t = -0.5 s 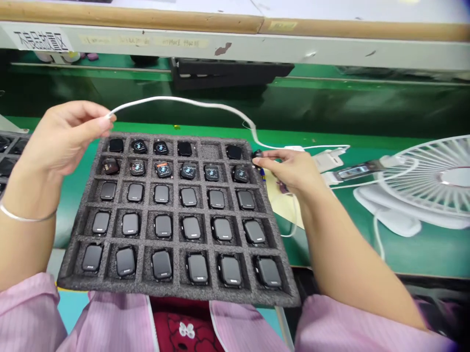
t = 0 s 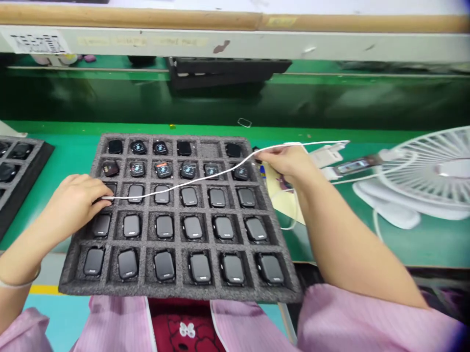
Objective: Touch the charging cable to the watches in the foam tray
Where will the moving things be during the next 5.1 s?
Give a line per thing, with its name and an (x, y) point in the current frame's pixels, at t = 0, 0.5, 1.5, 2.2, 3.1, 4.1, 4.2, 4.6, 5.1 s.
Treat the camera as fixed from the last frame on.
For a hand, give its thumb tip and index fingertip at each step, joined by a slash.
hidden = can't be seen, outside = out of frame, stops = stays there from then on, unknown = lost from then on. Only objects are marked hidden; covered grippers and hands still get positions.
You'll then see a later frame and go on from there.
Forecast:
white charging cable: (224, 172) (220, 164) (232, 172) (242, 178) (250, 176) (247, 173) (249, 171) (252, 174) (250, 163)
white charging cable with USB meter: (356, 179) (363, 179) (346, 188) (352, 185) (357, 190) (334, 192) (338, 191) (338, 191) (334, 192)
left hand: (110, 198)/(111, 198) (109, 180)/(104, 179) (113, 182)/(110, 190) (136, 197)/(140, 195) (144, 184)/(138, 195) (144, 184)/(138, 196) (144, 184)/(139, 195) (154, 174)/(152, 176) (163, 197)/(167, 193)
right hand: (254, 156)/(258, 160) (269, 168)/(266, 175) (251, 192)/(239, 192) (249, 190)/(240, 197) (220, 205)/(210, 206) (216, 184)/(221, 200) (217, 186)/(220, 201) (216, 186)/(219, 199) (215, 186)/(214, 195)

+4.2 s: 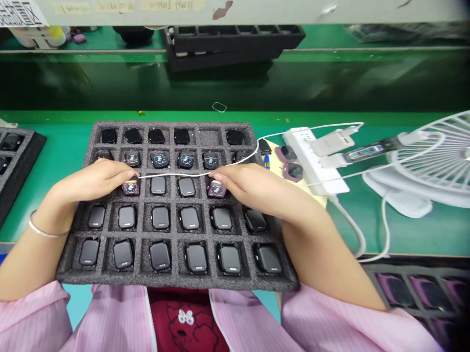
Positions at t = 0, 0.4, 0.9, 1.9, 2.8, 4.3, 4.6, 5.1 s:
white charging cable: (248, 158) (251, 162) (251, 149) (251, 145) (252, 138) hidden (225, 173) (234, 167)
white charging cable with USB meter: (345, 177) (346, 177) (341, 178) (324, 184) (322, 193) (351, 180) (355, 181) (346, 178)
left hand: (138, 175)/(134, 187) (147, 164)/(146, 166) (158, 188)/(163, 184) (163, 172)/(157, 185) (165, 175)/(157, 186) unknown
right hand: (214, 175)/(217, 191) (213, 175)/(217, 189) (213, 175)/(211, 185) (189, 189)/(179, 181) (182, 174)/(185, 188) (260, 225)/(247, 216) (264, 216)/(248, 213) (250, 196)/(240, 194)

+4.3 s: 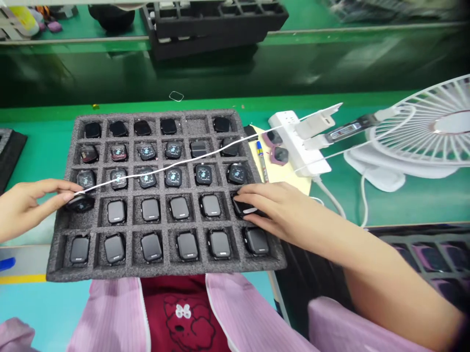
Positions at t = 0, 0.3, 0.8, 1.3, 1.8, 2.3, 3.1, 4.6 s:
white charging cable: hidden (210, 161) (220, 154) (218, 158) (217, 161) (220, 160) (222, 160) (235, 140)
white charging cable with USB meter: (327, 157) (330, 158) (322, 156) (327, 154) (331, 153) (297, 167) (303, 171) (299, 176)
right hand: (245, 209)/(233, 202) (249, 200)/(235, 198) (235, 182)/(227, 181) (240, 176)/(229, 183) (241, 170)/(232, 174) (209, 192)/(202, 187) (207, 179)/(198, 181) (181, 198)/(172, 193)

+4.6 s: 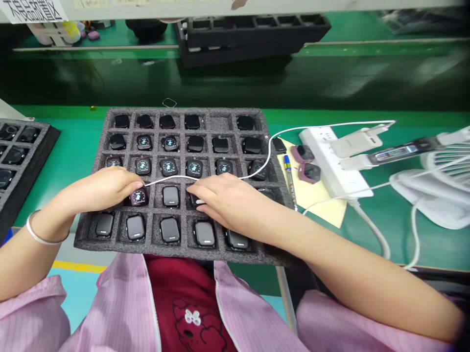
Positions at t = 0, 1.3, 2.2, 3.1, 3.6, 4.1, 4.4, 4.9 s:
white charging cable: (269, 152) (249, 148) (251, 143) (249, 141) (252, 142) (243, 177) (239, 186) (236, 169)
white charging cable with USB meter: (342, 197) (355, 198) (339, 200) (335, 200) (348, 195) (362, 189) (366, 184) (378, 188)
left hand: (146, 183)/(136, 197) (171, 188)/(166, 188) (167, 184)/(174, 185) (173, 186)/(172, 197) (155, 171)/(155, 174) (111, 230)/(107, 236) (104, 226)/(102, 231) (101, 208)/(104, 208)
right hand: (200, 204)/(191, 197) (194, 188)/(189, 197) stops

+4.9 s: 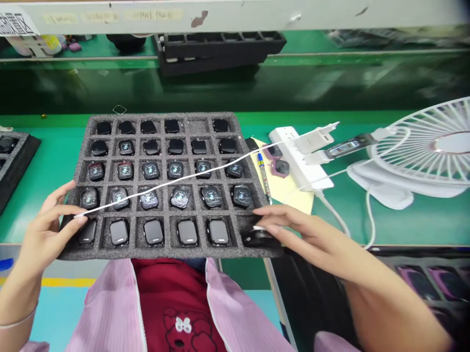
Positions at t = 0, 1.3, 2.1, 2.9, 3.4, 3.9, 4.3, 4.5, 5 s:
white charging cable: (213, 170) (227, 182) (234, 184) (226, 180) (227, 180) (236, 180) (250, 165) (243, 166) (245, 165)
white charging cable with USB meter: (327, 179) (326, 179) (329, 182) (328, 180) (317, 186) (325, 186) (339, 182) (338, 180) (331, 184)
black smartwatch: (256, 235) (259, 217) (263, 219) (262, 220) (261, 222) (262, 223) (265, 220) (264, 218) (271, 205)
left hand: (83, 216)/(87, 216) (98, 225)/(101, 214) (98, 216)/(102, 216) (91, 216)/(102, 217) (99, 215)/(104, 221) (110, 213)/(107, 217) (136, 223)/(128, 223) (123, 210)/(119, 203) (132, 214)/(135, 212)
right hand: (263, 224)/(247, 217) (262, 212)/(248, 210) (261, 205)/(248, 211) (262, 209)/(249, 215) (257, 210)/(246, 217) (256, 209)/(248, 217) (263, 217)/(250, 212) (266, 222)/(260, 221) unknown

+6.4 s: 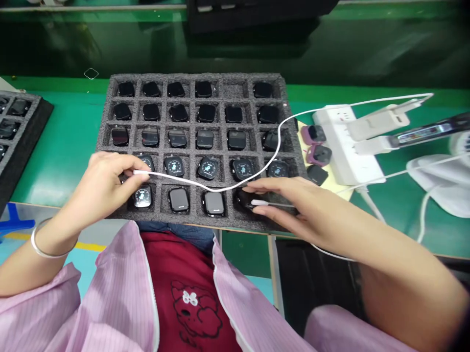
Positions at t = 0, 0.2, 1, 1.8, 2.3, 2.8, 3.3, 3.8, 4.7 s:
white charging cable: (278, 147) (270, 139) (275, 122) (278, 135) (286, 128) (285, 125) (285, 125) (276, 126) (305, 244)
white charging cable with USB meter: (371, 182) (372, 179) (434, 163) (411, 173) (388, 180) (373, 183) (369, 184) (366, 186) (390, 260)
left hand: (155, 180)/(153, 184) (185, 210)/(184, 210) (173, 186)/(170, 184) (181, 188)/(171, 201) (181, 187)/(165, 201) (181, 186)/(167, 202) (176, 188)/(176, 193) (174, 155)/(168, 157) (206, 251)/(205, 261)
right hand: (255, 206)/(244, 191) (259, 194)/(246, 188) (254, 201)/(242, 199) (247, 192)/(243, 205) (250, 182)/(231, 184) (213, 207)/(206, 199) (208, 190)/(207, 202) (206, 191)/(204, 202) (441, 210)/(401, 198)

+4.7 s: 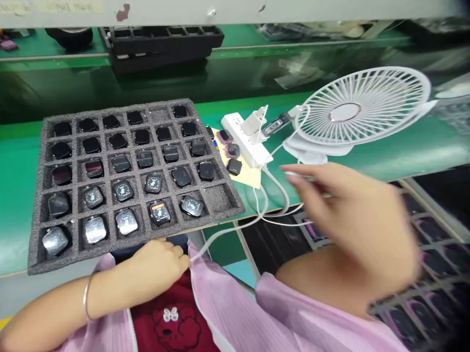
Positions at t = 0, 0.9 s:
white charging cable: (246, 225) (239, 180)
white charging cable with USB meter: (275, 222) (276, 149)
left hand: (175, 263)/(176, 274) (143, 247)/(167, 237)
right hand: (281, 181)/(266, 177) (235, 171)/(231, 161)

